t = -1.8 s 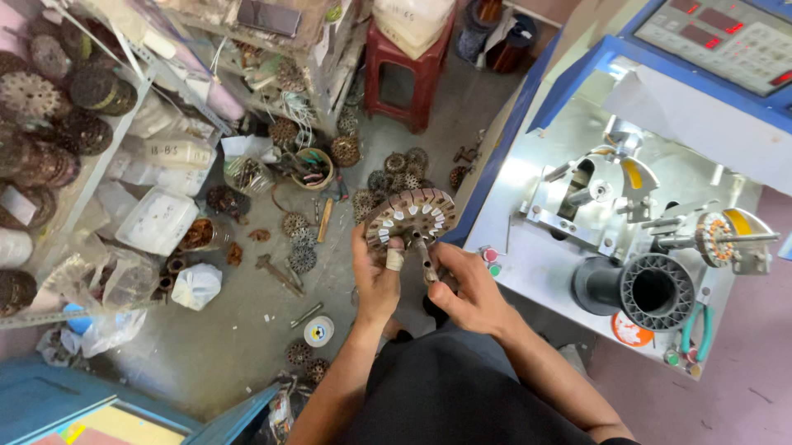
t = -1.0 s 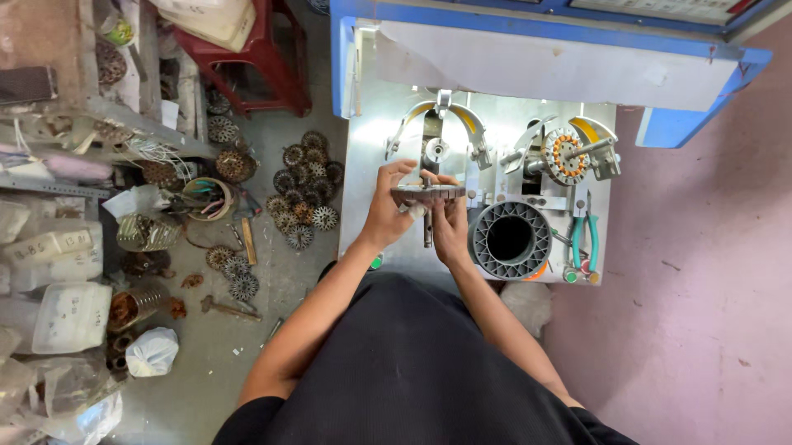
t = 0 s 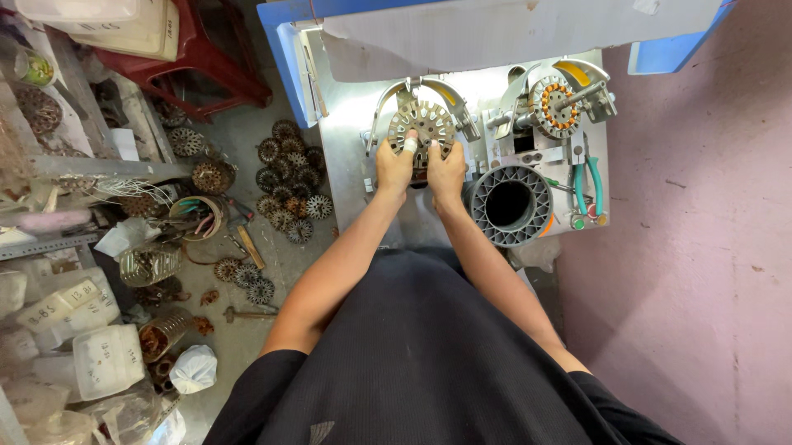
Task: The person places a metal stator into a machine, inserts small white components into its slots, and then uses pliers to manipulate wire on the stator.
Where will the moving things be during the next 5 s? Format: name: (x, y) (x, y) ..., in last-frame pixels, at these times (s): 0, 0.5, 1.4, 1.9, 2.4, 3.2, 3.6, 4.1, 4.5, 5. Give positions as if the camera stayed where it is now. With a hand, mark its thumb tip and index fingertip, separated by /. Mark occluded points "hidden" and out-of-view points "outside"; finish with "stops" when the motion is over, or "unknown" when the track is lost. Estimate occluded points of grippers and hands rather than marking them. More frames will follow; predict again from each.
dark grey plastic spool: (509, 205) (509, 205) (509, 205) (491, 225) (449, 249) (412, 244) (377, 231) (400, 227) (424, 229) (476, 249)
thin metal hex key: hidden hidden (375, 206) (375, 206) (375, 206) (326, 208) (261, 236) (330, 247) (494, 252) (542, 241)
left hand: (414, 133)/(410, 134) (413, 132)/(408, 132) (402, 228)/(399, 225) (396, 227)/(387, 219) (393, 241)/(383, 234) (324, 220)/(318, 220) (247, 257)/(240, 255) (312, 259)/(311, 251) (491, 256)/(477, 236) (458, 233)/(452, 212)
right hand: (434, 142)/(440, 143) (431, 142)/(438, 141) (523, 243)/(528, 242) (505, 239)/(510, 236) (463, 261)/(468, 259) (432, 251)/(435, 235) (395, 236)/(407, 215) (422, 231)/(434, 209) (497, 259)/(497, 247) (580, 229)/(568, 229)

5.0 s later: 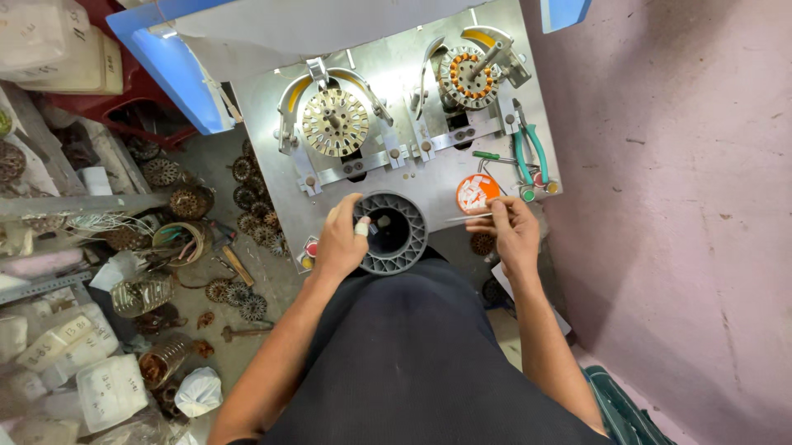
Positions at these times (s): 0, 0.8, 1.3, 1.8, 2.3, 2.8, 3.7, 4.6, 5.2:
thin metal hex key: (469, 219) (377, 158) (374, 161) (368, 159) (357, 154) (358, 148) (359, 145) (374, 144) (379, 152)
left hand: (366, 218)/(359, 197) (360, 143)/(358, 136) (362, 145)/(363, 138) (365, 146)/(364, 137) (365, 144)/(363, 138) (365, 145)/(361, 139) (364, 143)/(359, 138) (364, 140)/(362, 135) (360, 137)/(362, 133)
right hand: (498, 202)/(488, 203) (386, 163)/(384, 160) (385, 171)/(381, 166) (376, 169)/(375, 164) (366, 164)/(364, 156) (376, 164)/(367, 155) (378, 162)/(371, 152) (395, 139)/(392, 157) (395, 143)/(392, 164)

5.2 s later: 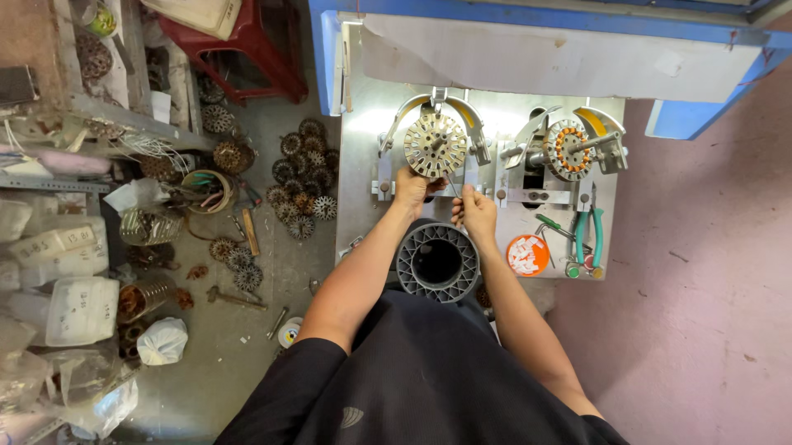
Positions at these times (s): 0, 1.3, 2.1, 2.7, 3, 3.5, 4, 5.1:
thin metal hex key: (453, 188) (446, 193) (448, 196) (449, 204) (464, 218) (455, 214) stops
left hand: (439, 169)/(440, 165) (428, 170)/(432, 169) (430, 167)/(434, 169) (436, 177)/(432, 163) (449, 183)/(405, 132) (452, 179)/(410, 129) stops
right hand: (468, 184)/(456, 202) (452, 190)/(450, 206) (452, 193)/(450, 208) (454, 213)/(460, 220) (472, 233)/(490, 241) (440, 151)/(442, 137) (435, 136)/(435, 124) (430, 156)/(440, 130)

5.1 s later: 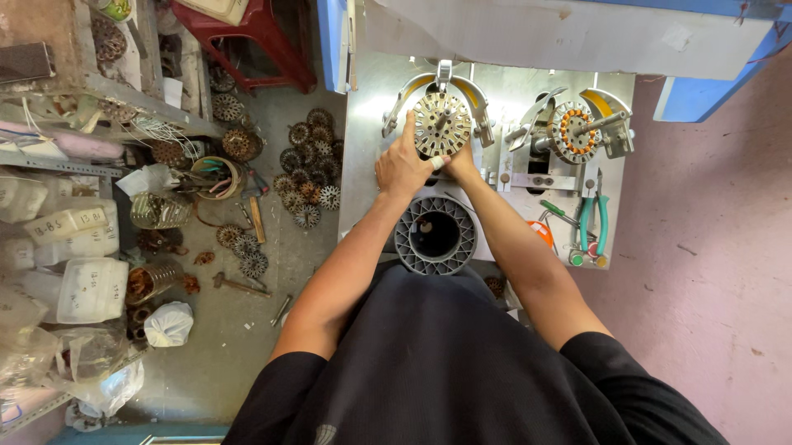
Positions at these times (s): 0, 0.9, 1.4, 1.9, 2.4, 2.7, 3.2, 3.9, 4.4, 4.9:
slotted metal stator with shaft: (441, 125) (433, 100) stops
left hand: (450, 162)/(408, 107) (374, 244)/(362, 220) (365, 230)/(356, 225) (361, 231)/(353, 224) (364, 233)/(354, 223) (366, 224)/(354, 220) (365, 226)/(353, 224) (369, 239)/(358, 219) stops
right hand: (430, 142)/(441, 116) (441, 167)/(479, 140) (441, 163)/(475, 134) (441, 161)/(473, 133) (440, 159)/(470, 132) (430, 125)/(427, 104) (409, 108)/(411, 93) (445, 193)/(440, 185) (444, 217)/(443, 211) (444, 208)/(444, 203)

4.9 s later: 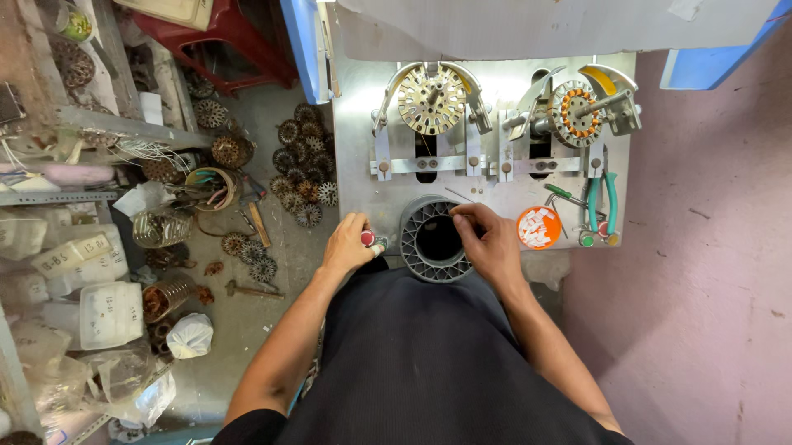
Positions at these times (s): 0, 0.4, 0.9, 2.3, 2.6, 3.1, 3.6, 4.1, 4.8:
left hand: (381, 248)/(366, 230) (404, 188)/(407, 182) (446, 234)/(446, 232) (440, 214)/(441, 211) (408, 223)/(407, 222) (388, 238)/(387, 236) (414, 239)/(397, 218) (414, 241)/(402, 215) (402, 232)/(396, 208)
right hand: (458, 217)/(457, 211) (435, 225)/(435, 219) (442, 136)/(429, 142) (453, 61)/(451, 62) (449, 111)/(452, 117) (441, 102)/(445, 110) (434, 101)/(436, 103) (431, 80)/(432, 82) (457, 84)/(454, 86)

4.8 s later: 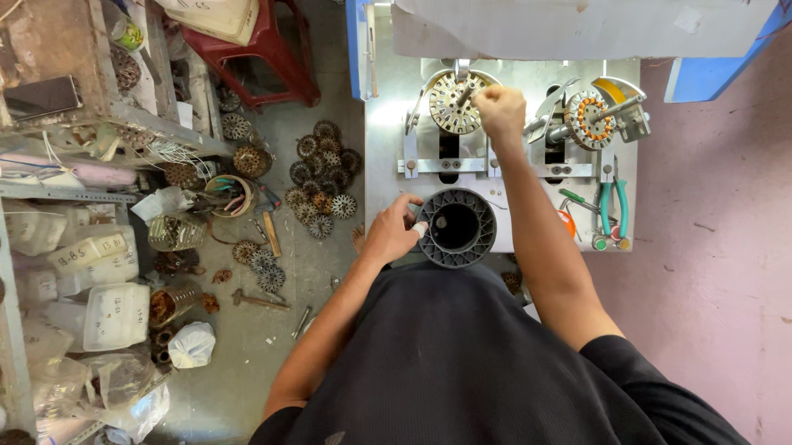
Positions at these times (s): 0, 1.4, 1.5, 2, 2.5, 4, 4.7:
slotted metal stator with shaft: (458, 103) (458, 114) (457, 113) (456, 113) (450, 113) (454, 109) (479, 112)
dark grey plastic spool: (455, 227) (455, 227) (455, 227) (455, 227) (455, 227) (455, 227) (472, 221)
thin metal hex key: (497, 205) (475, 155) (474, 151) (481, 141) (481, 143) (487, 143) (510, 201)
left hand: (424, 225)/(419, 203) (456, 134)/(459, 133) (454, 134)/(458, 133) (451, 132)/(456, 132) (449, 131)/(451, 129) (459, 132)/(463, 132) (455, 190)/(442, 198)
right hand: (477, 96)/(474, 98) (474, 167)/(476, 162) (472, 166)/(476, 162) (473, 164)/(475, 159) (487, 149)/(489, 146) (490, 147)/(489, 156) (521, 208)/(526, 215)

